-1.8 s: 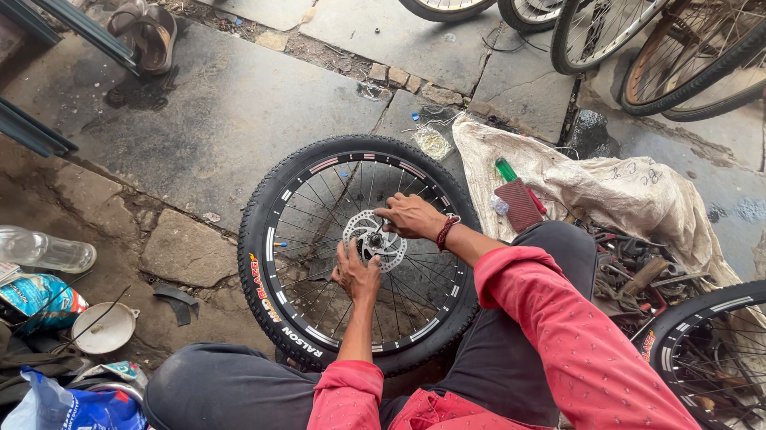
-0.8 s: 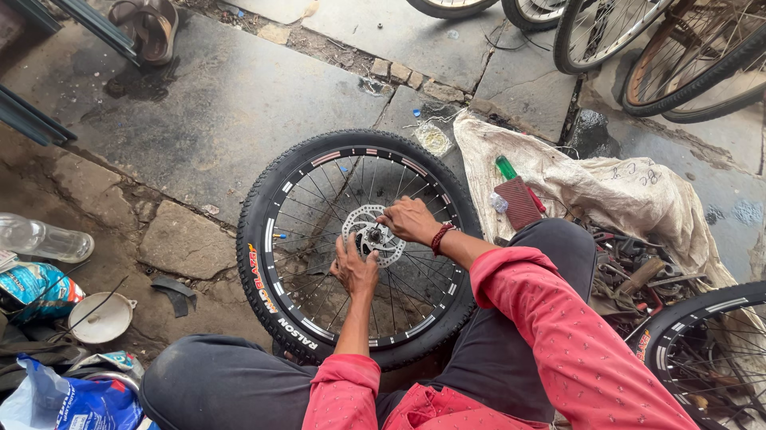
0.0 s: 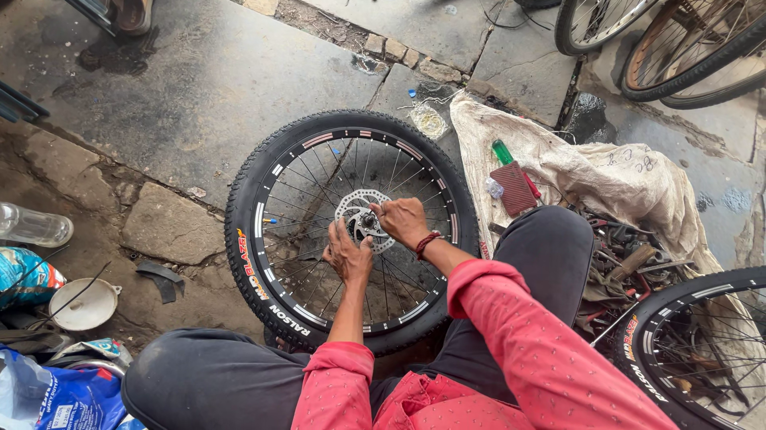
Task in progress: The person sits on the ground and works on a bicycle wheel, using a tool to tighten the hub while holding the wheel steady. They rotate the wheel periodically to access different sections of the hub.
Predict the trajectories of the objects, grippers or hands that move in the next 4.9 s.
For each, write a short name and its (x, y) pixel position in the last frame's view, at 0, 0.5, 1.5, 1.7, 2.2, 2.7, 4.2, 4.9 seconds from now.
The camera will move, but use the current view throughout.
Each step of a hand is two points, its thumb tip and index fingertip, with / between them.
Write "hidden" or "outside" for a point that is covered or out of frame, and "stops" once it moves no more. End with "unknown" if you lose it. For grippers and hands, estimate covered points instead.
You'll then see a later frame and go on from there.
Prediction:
small metal hex key: (373, 210) (370, 208) (375, 209) (373, 210) (373, 207) (375, 209) (385, 214) (385, 222)
left hand: (372, 234)/(339, 213) (371, 233)/(338, 209) (376, 241)/(341, 214) (376, 242)/(342, 214) (377, 242)/(343, 215) (377, 243)/(344, 215) (379, 244)/(345, 217) (381, 250)/(348, 221)
right hand: (368, 203)/(391, 219) (366, 204)/(375, 204) (373, 203)/(373, 202) (372, 206)/(369, 205) (381, 204)/(370, 206) (382, 207)/(374, 209) (386, 210)/(391, 213) (385, 218)/(391, 222)

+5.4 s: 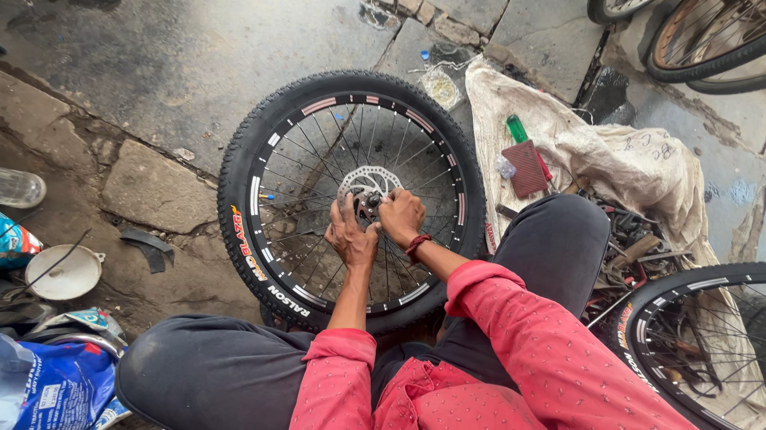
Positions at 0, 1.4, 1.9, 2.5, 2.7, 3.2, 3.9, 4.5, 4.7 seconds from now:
small metal hex key: (382, 199) (376, 183) (377, 183) (375, 193) (376, 192) (373, 196) (369, 185) (377, 190) (380, 188)
left hand: (378, 225)/(348, 195) (377, 218)/(337, 187) (376, 217)/(339, 185) (376, 221)/(339, 192) (375, 222)/(341, 192) (373, 223)/(344, 196) (369, 218)/(333, 188) stops
right hand: (386, 199)/(389, 200) (381, 184)/(378, 184) (383, 184)/(379, 185) (381, 188)/(379, 188) (382, 189)/(379, 188) (380, 194)/(378, 193) (374, 187)/(368, 181) (384, 189)/(376, 186) (391, 189)/(383, 189)

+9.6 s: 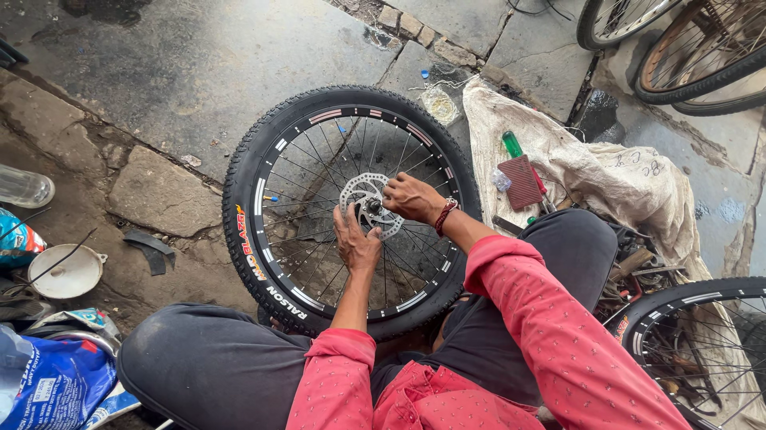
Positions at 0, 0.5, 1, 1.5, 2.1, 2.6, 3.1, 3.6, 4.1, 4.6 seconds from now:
small metal hex key: (384, 199) (383, 197) (386, 199) (385, 199) (387, 206) (382, 205) (381, 205) (379, 205) (375, 213) (374, 215)
left hand: (380, 229)/(351, 203) (377, 230)/(349, 204) (379, 231)/(352, 206) (381, 233)/(354, 207) (375, 231)/(345, 204) (468, 429)/(513, 406) unknown
right hand: (389, 203)/(395, 203) (384, 205)/(389, 202) (397, 200)/(392, 199) (391, 202)/(396, 200) (388, 202)/(395, 204) (385, 203)/(390, 207) (381, 204)/(390, 206) (380, 205)/(390, 207) (377, 214)/(386, 215) (378, 214)/(383, 216)

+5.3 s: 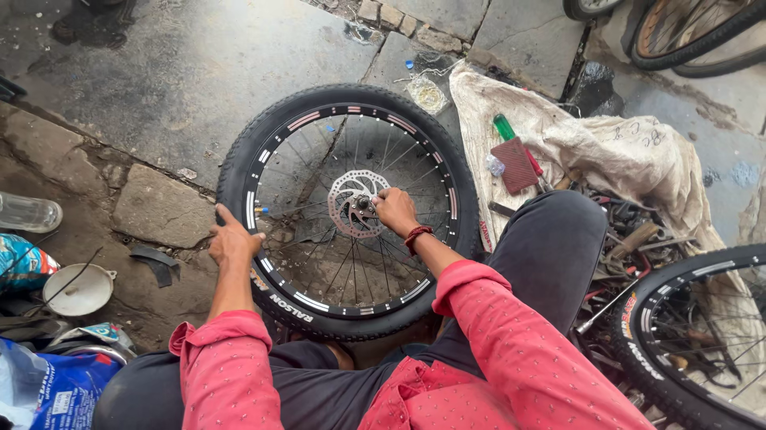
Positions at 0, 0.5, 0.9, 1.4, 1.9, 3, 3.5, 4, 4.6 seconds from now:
black bicycle wheel with disc rotor: (351, 210) (352, 214) (354, 215) (354, 217) (356, 221) (358, 224) (357, 221) (356, 215) (352, 213)
left hand: (265, 236)/(212, 205) (254, 244)/(204, 242) (268, 264)/(233, 273) (267, 253)/(219, 246) (267, 263)/(218, 257) (271, 265)/(225, 261) (270, 261)/(225, 256) (269, 245)/(218, 235) (271, 256)/(209, 229)
right hand: (372, 198)/(376, 199) (369, 184)/(370, 184) (372, 187)/(378, 191) (376, 194)/(378, 191) (371, 202)/(379, 200) (375, 207)/(380, 206) (374, 209)/(376, 205) (369, 189)/(371, 189) (382, 190)/(374, 190)

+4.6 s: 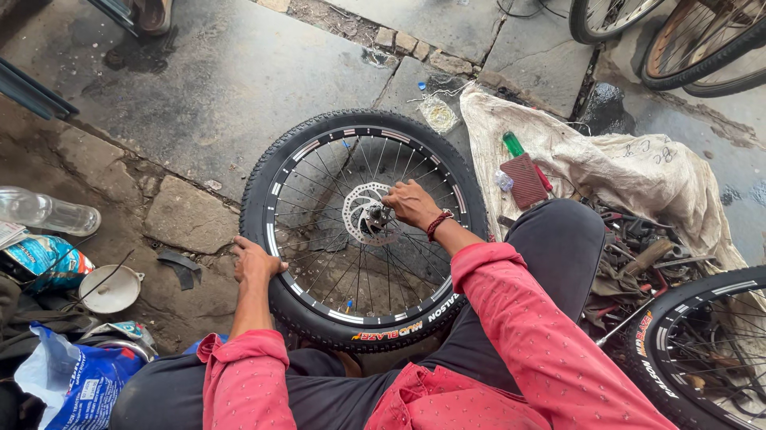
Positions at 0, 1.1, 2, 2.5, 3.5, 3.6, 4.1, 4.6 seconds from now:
small metal hex key: (384, 203) (383, 205) (390, 205) (385, 215) (378, 205) (374, 207) (376, 213) (377, 217)
left hand: (287, 265)/(230, 238) (286, 265)/(230, 239) (288, 265)/(231, 238) (289, 269)/(231, 243) (284, 260)/(227, 248) (284, 263)/(226, 249) (286, 270)/(230, 257) (287, 270)/(231, 258)
right hand: (394, 204)/(386, 203) (393, 205)/(391, 206) (389, 206)/(399, 203) (394, 209)/(398, 212) (379, 203)/(381, 203) (378, 207)/(380, 208) (373, 214)/(381, 211) (377, 214)/(384, 213)

